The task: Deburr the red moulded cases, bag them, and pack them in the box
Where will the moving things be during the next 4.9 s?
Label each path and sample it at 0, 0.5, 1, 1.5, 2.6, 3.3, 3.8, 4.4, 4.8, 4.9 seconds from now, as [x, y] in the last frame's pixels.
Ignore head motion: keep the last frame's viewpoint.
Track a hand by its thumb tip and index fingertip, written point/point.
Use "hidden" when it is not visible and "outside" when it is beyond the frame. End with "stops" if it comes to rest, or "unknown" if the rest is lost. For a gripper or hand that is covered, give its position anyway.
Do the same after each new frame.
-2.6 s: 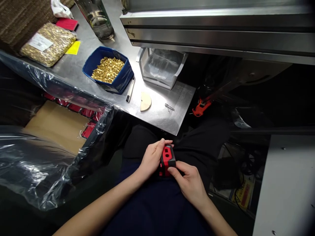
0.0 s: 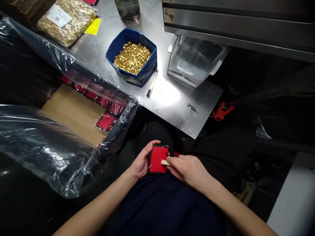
red and black moulded case: [158, 159] [161, 158] [159, 157] [160, 159] [159, 157] [160, 157] [159, 158] [160, 163] [165, 158] [166, 157]
half-round wooden scraper: [166, 163] [169, 156] [163, 157] [164, 162] [163, 153] [168, 153] [160, 162] [166, 114] [169, 102] [169, 102]
left hand: [153, 142]/[160, 142] [157, 141]/[161, 144] [157, 140]/[162, 143] [157, 141]/[162, 144] [157, 139]/[163, 143] [156, 140]/[162, 143] [157, 139]/[163, 142] [155, 148]/[160, 144] [168, 143]/[167, 139] [170, 140]/[169, 140]
right hand: [169, 167]/[167, 164] [170, 163]/[171, 162] [167, 162]/[170, 162] [168, 163]/[169, 163] [168, 158]/[169, 158] [170, 159]/[172, 159] [164, 162]/[167, 162] [168, 108]/[172, 106] [226, 112]/[226, 111] [224, 112]/[226, 108]

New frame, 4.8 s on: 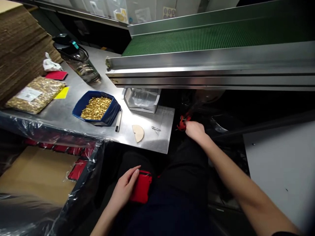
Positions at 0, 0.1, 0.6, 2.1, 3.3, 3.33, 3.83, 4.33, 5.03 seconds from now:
red and black moulded case: [141, 187] [143, 185] [148, 183] [146, 205] [163, 143] [163, 142] [159, 140] [155, 143] [155, 143]
orange air blow gun: [183, 123] [183, 123] [181, 132] [184, 163] [182, 126] [181, 126] [182, 127] [182, 123] [182, 123]
left hand: [139, 170]/[142, 167] [142, 167]/[145, 167] [153, 188]/[140, 170] [135, 221]/[155, 183] [165, 147]/[155, 132] [165, 145]/[155, 131] [157, 139]/[154, 132] [149, 97]/[146, 98] [147, 98]/[144, 98]
right hand: [182, 126]/[183, 125] [183, 126]/[184, 122] [186, 133]/[181, 128] [196, 163]/[194, 164] [181, 125]/[180, 120] [181, 125]/[180, 120] [185, 122]/[180, 119] [190, 138]/[189, 138] [189, 135]/[189, 136]

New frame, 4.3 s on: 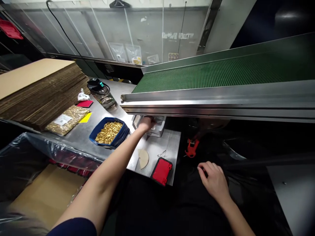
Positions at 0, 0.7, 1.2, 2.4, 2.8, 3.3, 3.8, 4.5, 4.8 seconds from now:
red and black moulded case: [162, 171] [162, 171] [162, 171] [162, 171] [162, 171] [162, 171] [162, 171] [161, 170] [173, 179]
small clear plastic bag: hidden hidden hidden [148, 129] [165, 172] [167, 182] [163, 187] [157, 202] [154, 208]
left hand: [158, 122]/[155, 122] [156, 122]/[153, 122] [155, 121]/[152, 121] [143, 128]/[146, 131] [160, 170]/[162, 176] [162, 180]/[155, 178] [152, 189]/[154, 191] unknown
right hand: [200, 168]/[200, 168] [199, 164]/[199, 166] [199, 165]/[199, 166] [195, 163]/[196, 165] [157, 184]/[160, 181] [174, 178]/[178, 191] [173, 187]/[172, 193] [162, 178]/[161, 176] [177, 194]/[176, 186]

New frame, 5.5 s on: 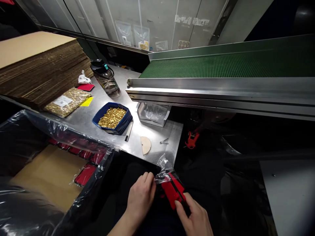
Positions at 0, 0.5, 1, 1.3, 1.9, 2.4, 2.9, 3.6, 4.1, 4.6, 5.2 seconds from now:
red and black moulded case: [173, 190] [175, 186] [175, 203] [163, 203] outside [112, 234] [131, 231] [155, 208] [151, 234] [147, 222] [147, 195]
small clear plastic bag: [165, 170] [170, 173] [173, 189] [168, 191] [125, 229] [136, 232] [147, 228] [164, 204] [159, 228] [159, 213] [154, 189]
left hand: [154, 180]/[154, 185] [165, 189]/[167, 190] [167, 194]/[170, 197] [157, 191]/[161, 192] [137, 193]/[147, 196] [149, 204]/[154, 206] outside/[154, 208] [157, 224]/[169, 182] [163, 184]/[164, 186] [159, 216]/[167, 183] [163, 197]/[149, 171]
right hand: [176, 201]/[176, 202] [174, 195]/[172, 197] [174, 207]/[170, 204] [176, 210]/[166, 207] [154, 202]/[148, 200] [163, 235]/outside [167, 227]/[170, 232] [174, 180]/[170, 181] outside [171, 212]/[170, 216] [167, 201]/[165, 188]

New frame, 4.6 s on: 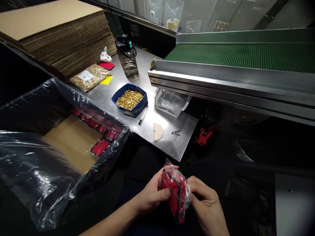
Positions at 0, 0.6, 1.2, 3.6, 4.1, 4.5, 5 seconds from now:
red and black moulded case: [175, 195] [171, 173] [150, 165] [82, 161] stops
small clear plastic bag: [177, 191] [171, 170] [148, 164] [82, 161] stops
few small brass inserts: hidden hidden hidden hidden hidden [152, 118] [177, 151]
left hand: [172, 195]/[178, 168] [173, 180]/[160, 155] [144, 177]/[137, 151] [94, 111]/[96, 115] [129, 99]/[125, 100] [152, 110]/[153, 115] [178, 154]/[172, 151]
right hand: [183, 194]/[179, 197] [177, 184]/[175, 173] [159, 175]/[164, 163] unknown

